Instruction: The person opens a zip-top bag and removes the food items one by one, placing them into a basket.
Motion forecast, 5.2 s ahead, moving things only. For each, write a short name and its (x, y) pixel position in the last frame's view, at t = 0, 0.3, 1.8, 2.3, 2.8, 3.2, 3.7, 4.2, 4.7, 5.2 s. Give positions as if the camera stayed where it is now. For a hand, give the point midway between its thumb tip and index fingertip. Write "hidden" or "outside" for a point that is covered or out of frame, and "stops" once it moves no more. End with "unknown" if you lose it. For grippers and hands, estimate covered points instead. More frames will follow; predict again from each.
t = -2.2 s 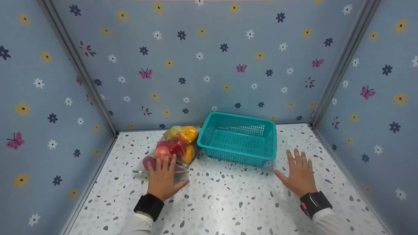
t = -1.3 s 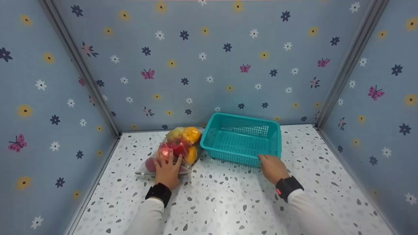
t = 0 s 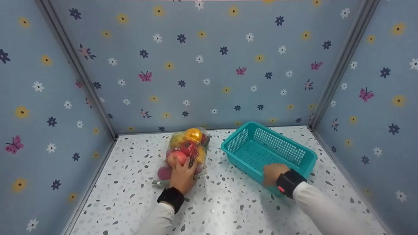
teal plastic basket: (268, 155) (269, 154) (291, 181) stops
clear zip-top bag of produce: (185, 153) (186, 154) (196, 156) (195, 158) (199, 160) (203, 165) (204, 162) (207, 159) (206, 156) (207, 154)
purple sweet potato: (172, 172) (173, 172) (184, 175) (183, 176) (194, 178) (199, 184) (197, 177) (203, 172) (203, 165) (205, 162)
red apple: (177, 159) (179, 159) (189, 161) (191, 162) (195, 165) (197, 170) (198, 161) (204, 157) (203, 151) (205, 148)
left hand: (192, 166) (194, 166) (204, 168) (204, 171) (202, 179) (186, 185) (175, 178) (180, 170) (178, 166) (181, 158)
right hand: (261, 178) (244, 169) (234, 166) (215, 175) (218, 180) (221, 176) (226, 168) (233, 161) (232, 155) (225, 144)

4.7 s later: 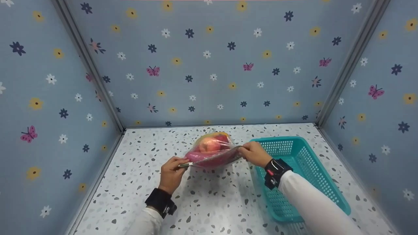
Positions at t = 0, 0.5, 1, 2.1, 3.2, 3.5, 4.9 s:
left hand: (185, 159) (188, 151) (195, 153) (193, 153) (191, 151) (188, 151) (174, 150)
right hand: (238, 149) (231, 138) (212, 147) (212, 148) (198, 149) (201, 148) (221, 146)

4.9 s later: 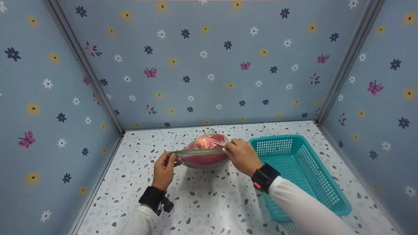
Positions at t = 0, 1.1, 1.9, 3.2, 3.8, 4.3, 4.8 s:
clear zip-top bag of produce: (204, 151) (211, 155) (213, 162) (213, 164) (210, 168) stops
purple sweet potato: (204, 159) (209, 164) (215, 174) (216, 179) (214, 184) (217, 186) (218, 187)
red apple: (203, 144) (207, 150) (209, 161) (210, 165) (209, 169) (214, 168) (218, 168)
left hand: (172, 151) (183, 160) (197, 163) (201, 165) (202, 175) (207, 166) (212, 167)
right hand: (219, 147) (230, 145) (229, 152) (235, 154) (232, 154) (229, 157) (216, 182)

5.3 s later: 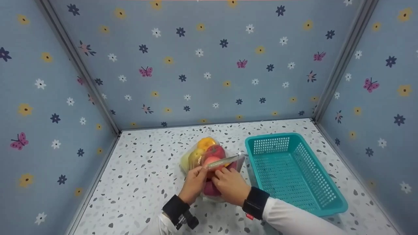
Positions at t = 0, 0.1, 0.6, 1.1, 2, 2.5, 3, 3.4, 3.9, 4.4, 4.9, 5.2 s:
clear zip-top bag of produce: (208, 166) (208, 167) (208, 167) (208, 167) (208, 169) (208, 170) (208, 171) (209, 173) stops
purple sweet potato: (214, 187) (214, 187) (213, 187) (213, 188) (214, 193) (222, 200) (222, 199) (227, 179) (252, 158) (269, 150) (275, 158) (276, 166)
right hand: (210, 182) (210, 181) (208, 186) (212, 188) (214, 193) (220, 201) (217, 204) (214, 183) (240, 149) (257, 135) (261, 146) (264, 154)

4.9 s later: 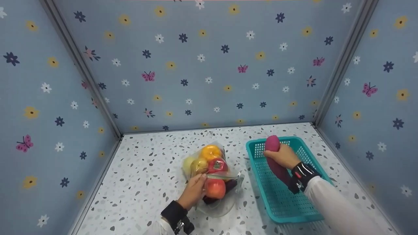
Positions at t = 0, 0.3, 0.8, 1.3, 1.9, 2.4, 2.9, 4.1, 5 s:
purple sweet potato: (276, 161) (277, 169) (277, 177) (277, 180) (280, 181) stops
red apple: (216, 189) (216, 189) (216, 189) (216, 189) (216, 189) (216, 189) (223, 201) hidden (222, 203)
right hand: (262, 150) (265, 158) (267, 170) (268, 174) (251, 158) (226, 169) (211, 192) (213, 199) (211, 204)

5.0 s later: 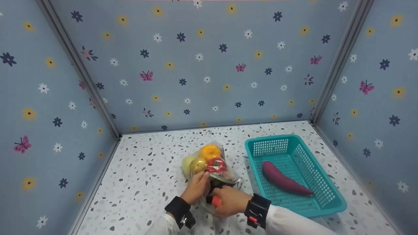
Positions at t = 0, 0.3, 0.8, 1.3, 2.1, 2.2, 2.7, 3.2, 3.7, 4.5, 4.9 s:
red apple: (222, 201) (227, 191) (244, 168) (271, 155) (287, 163) (287, 163) (289, 168) (295, 174) (301, 180) stops
right hand: (210, 202) (215, 192) (232, 166) (260, 151) (278, 159) (278, 161) (279, 165) (264, 154) (236, 159) (213, 187) (213, 189)

